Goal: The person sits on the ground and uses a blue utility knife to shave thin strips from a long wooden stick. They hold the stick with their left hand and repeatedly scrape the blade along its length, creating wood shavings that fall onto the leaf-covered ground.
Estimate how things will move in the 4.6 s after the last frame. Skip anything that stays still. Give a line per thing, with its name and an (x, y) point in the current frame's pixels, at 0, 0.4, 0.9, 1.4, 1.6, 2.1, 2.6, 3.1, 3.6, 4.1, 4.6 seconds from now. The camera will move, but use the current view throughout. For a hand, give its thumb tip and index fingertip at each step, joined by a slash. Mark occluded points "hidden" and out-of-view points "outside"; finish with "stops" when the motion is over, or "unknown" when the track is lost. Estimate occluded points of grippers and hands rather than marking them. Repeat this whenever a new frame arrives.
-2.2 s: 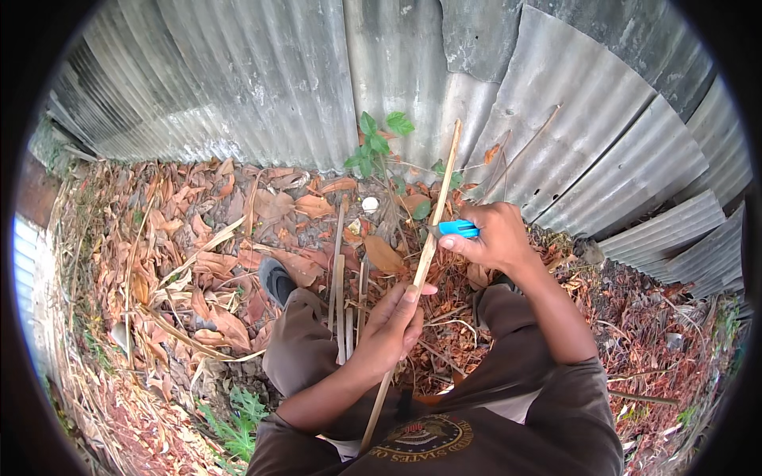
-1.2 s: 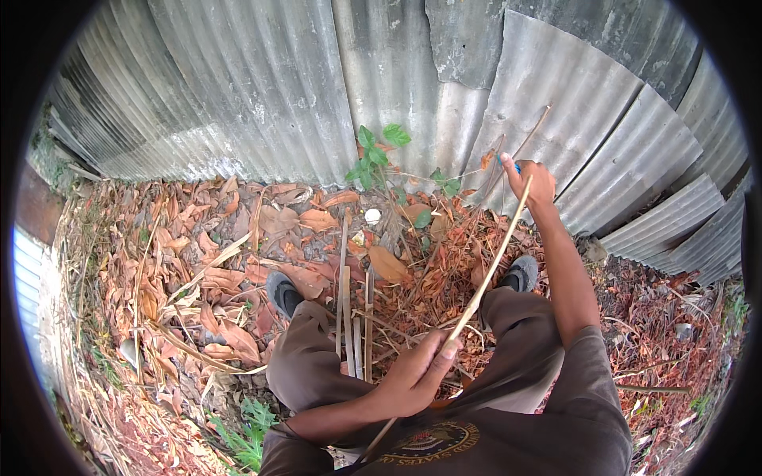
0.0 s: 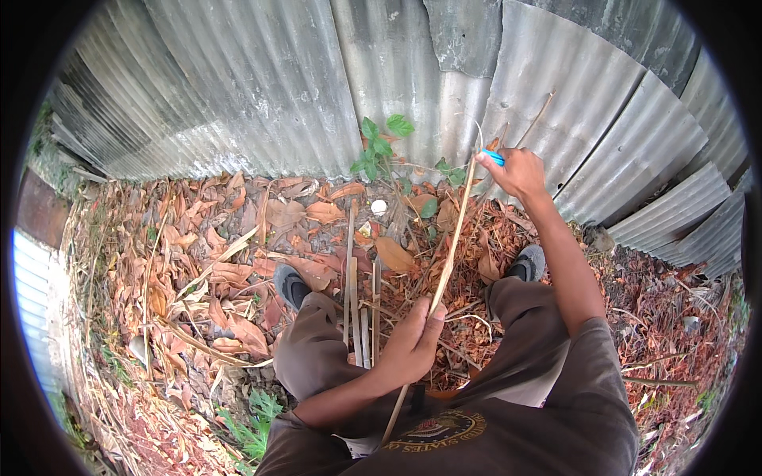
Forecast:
long wooden stick: (436, 303) (417, 282) (419, 281) (458, 312) (436, 291) (423, 275) (420, 279) (452, 292) (415, 273) (409, 268) (414, 276)
blue utility knife: (494, 157) (481, 192) (451, 226) (520, 150) (530, 154) (460, 213) (453, 215) (537, 147) (456, 203) (459, 210) (449, 212)
left hand: (443, 316)/(439, 316) (416, 289)/(430, 300) (423, 292)/(429, 300) (465, 337)/(460, 338) (436, 307)/(446, 318) (422, 281)/(439, 296) (421, 288)/(433, 301) (445, 317)/(455, 333) (412, 283)/(426, 304) (406, 280)/(420, 301) (417, 288)/(421, 310)
right hand: (478, 157)/(505, 168) (461, 199)/(484, 197) (435, 243)/(453, 216) (501, 142)/(521, 167) (529, 148)/(540, 178) (444, 228)/(455, 209) (436, 230)/(464, 214) (536, 140)/(543, 170) (444, 209)/(461, 200) (441, 221)/(469, 211) (432, 224)/(452, 203)

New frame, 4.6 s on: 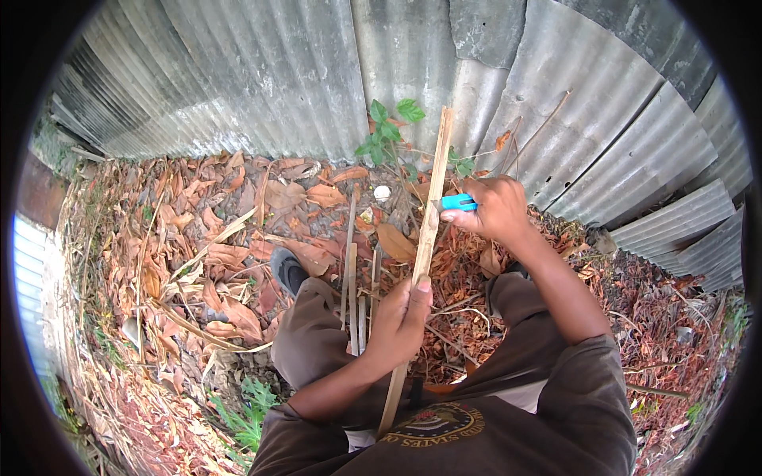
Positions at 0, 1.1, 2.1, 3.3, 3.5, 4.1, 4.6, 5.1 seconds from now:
long wooden stick: (421, 269) (426, 276) (459, 260) (402, 247) (419, 256) (435, 262) (424, 261) (425, 263)
blue utility knife: (460, 203) (479, 181) (578, 156) (461, 235) (468, 240) (472, 235) (456, 245) (460, 234)
left hand: (425, 283)/(427, 305) (433, 240)/(446, 267) (442, 327)/(449, 321) (387, 272)/(397, 305) (410, 261)/(413, 293) (422, 266)/(441, 289) (423, 276)/(433, 292) (420, 290)/(428, 305)
right hand: (442, 215)/(463, 194) (456, 180)/(467, 205) (577, 133)/(553, 150) (447, 254)/(464, 241) (453, 254)/(475, 246) (457, 246)/(484, 236) (439, 265)/(474, 240) (441, 252)/(475, 230)

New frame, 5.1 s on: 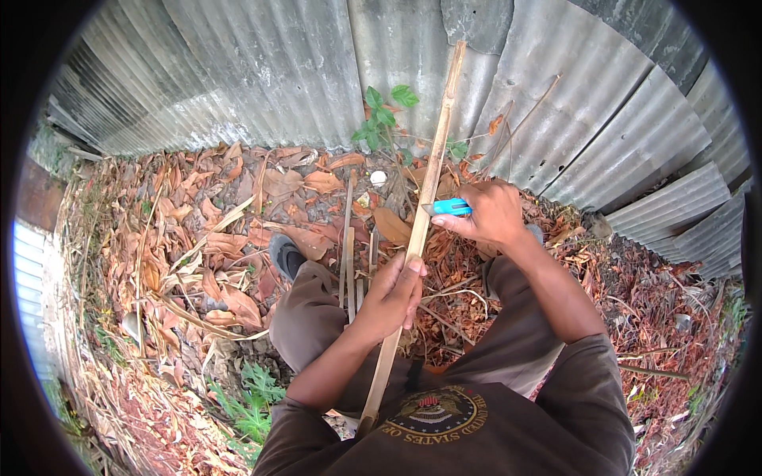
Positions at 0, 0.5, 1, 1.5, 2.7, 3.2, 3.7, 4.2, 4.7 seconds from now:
long wooden stick: (419, 233) (427, 238) (428, 237) (427, 242) (439, 272) (450, 277) (431, 248) (426, 232) (411, 234)
blue utility knife: (452, 207) (469, 171) (466, 171) (463, 163) (482, 157) (523, 143) (517, 160) (455, 216) (442, 218)
left hand: (415, 259)/(423, 274) (422, 274)/(428, 286) (426, 274)/(430, 288) (425, 271)/(429, 284) (433, 302)/(438, 314) (442, 309)/(447, 320) (424, 274)/(432, 293) (415, 234)/(425, 268) (410, 248)/(420, 266)
right hand: (435, 224)/(468, 204) (450, 183)/(479, 172) (450, 184)/(483, 170) (449, 178)/(481, 166) (492, 158)/(499, 189) (502, 141)/(494, 148) (508, 163)/(509, 168) (447, 229)/(473, 217) (428, 234)/(461, 217)

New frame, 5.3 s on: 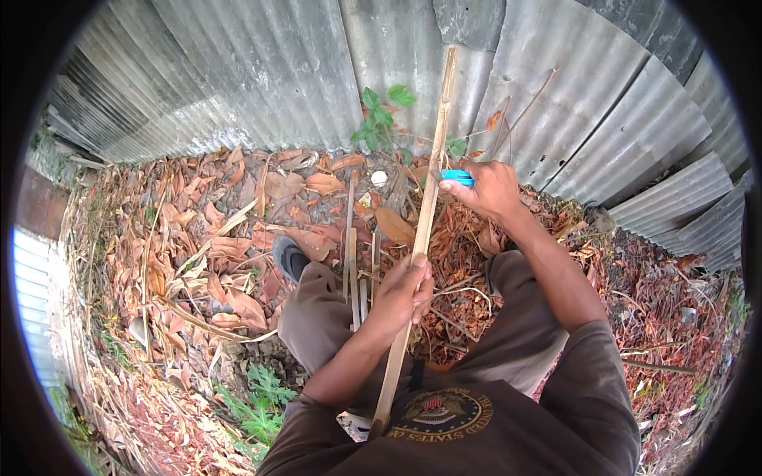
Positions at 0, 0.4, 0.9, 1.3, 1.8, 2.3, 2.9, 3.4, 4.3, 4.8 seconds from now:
long wooden stick: (423, 236) (426, 237) (457, 250) (442, 242) (456, 256) (458, 266) (449, 252) (457, 254) (430, 228) (432, 228)
blue utility knife: (457, 177) (460, 178) (504, 142) (484, 151) (501, 145) (504, 121) (533, 131) (514, 150) (516, 157) (474, 171)
left hand: (418, 258)/(426, 277) (422, 259)/(428, 282) (448, 276)/(450, 298) (439, 268)/(442, 288) (452, 276)/(454, 297) (450, 304)/(452, 326) (434, 307)/(438, 329) (441, 316)/(442, 335) (435, 242)/(447, 246) (422, 235)/(444, 230)
right hand: (439, 189)/(467, 182) (442, 192)/(468, 176) (487, 145)/(506, 145) (488, 127)/(492, 167) (503, 134)/(515, 147) (529, 117)/(537, 130) (513, 133)/(514, 146) (498, 148)/(497, 134) (510, 171)/(515, 165) (449, 168)/(453, 184)

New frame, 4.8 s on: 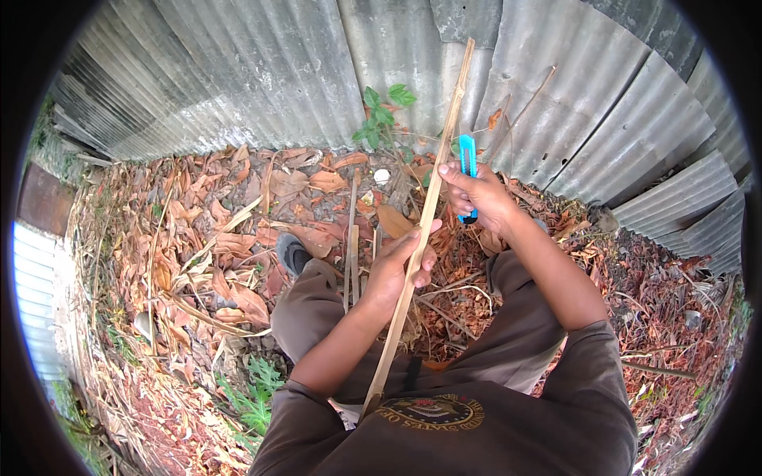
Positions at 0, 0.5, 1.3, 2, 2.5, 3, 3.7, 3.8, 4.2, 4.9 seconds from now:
long wooden stick: (426, 224) (413, 209) (412, 209) (430, 225) (443, 247) (407, 212) (409, 214) (410, 214) (424, 220) (448, 237)
blue utility knife: (468, 167) (452, 171) (445, 177) (470, 142) (545, 127) (435, 184) (437, 177) (439, 172) (460, 144) (497, 127)
left hand: (415, 230)/(438, 225) (408, 221)/(417, 207) (405, 228)/(416, 209) (420, 245)/(438, 237) (427, 275)/(440, 257) (395, 234)/(412, 219) (403, 239)/(414, 222) (403, 240)/(412, 221) (416, 251)/(420, 230) (438, 271)/(445, 250)
right hand: (443, 164)/(448, 180) (435, 178)/(460, 173) (426, 191)/(453, 172) (446, 153)/(477, 150) (522, 113)/(536, 137) (418, 194)/(446, 184) (419, 192)/(448, 170) (419, 189)/(450, 168) (440, 152)/(471, 148) (482, 129)/(505, 130)

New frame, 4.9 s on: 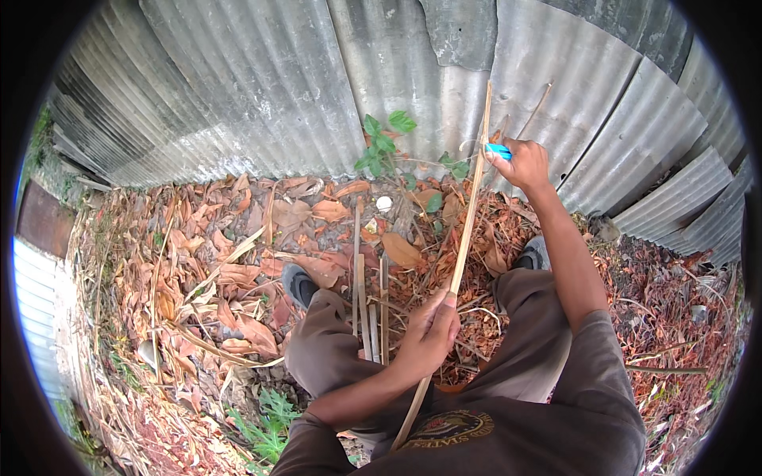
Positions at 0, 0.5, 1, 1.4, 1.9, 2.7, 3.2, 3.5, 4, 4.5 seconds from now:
long wooden stick: (460, 267) (455, 287) (480, 265) (463, 244) (452, 236) (465, 264) (447, 240) (447, 249) (441, 259) (433, 240)
blue utility knife: (499, 151) (519, 148) (544, 144) (526, 149) (493, 175) (536, 119) (491, 180) (488, 183) (544, 153) (475, 178)
left hand: (452, 301)/(457, 279) (438, 348)/(446, 323) (437, 344)/(458, 323) (460, 241)/(480, 243) (456, 241)/(462, 228) (468, 275)/(468, 250) (448, 257)/(446, 236) (451, 271)/(440, 244) (441, 273)/(441, 246) (431, 261)/(434, 234)
right hand: (485, 155)/(506, 153) (582, 153)/(586, 179) (525, 131)/(525, 151) (502, 144)/(508, 161) (477, 180)/(504, 182) (533, 124)/(546, 162) (474, 192)/(507, 189) (469, 195)/(502, 182) (522, 156)/(540, 170) (457, 187)/(489, 185)

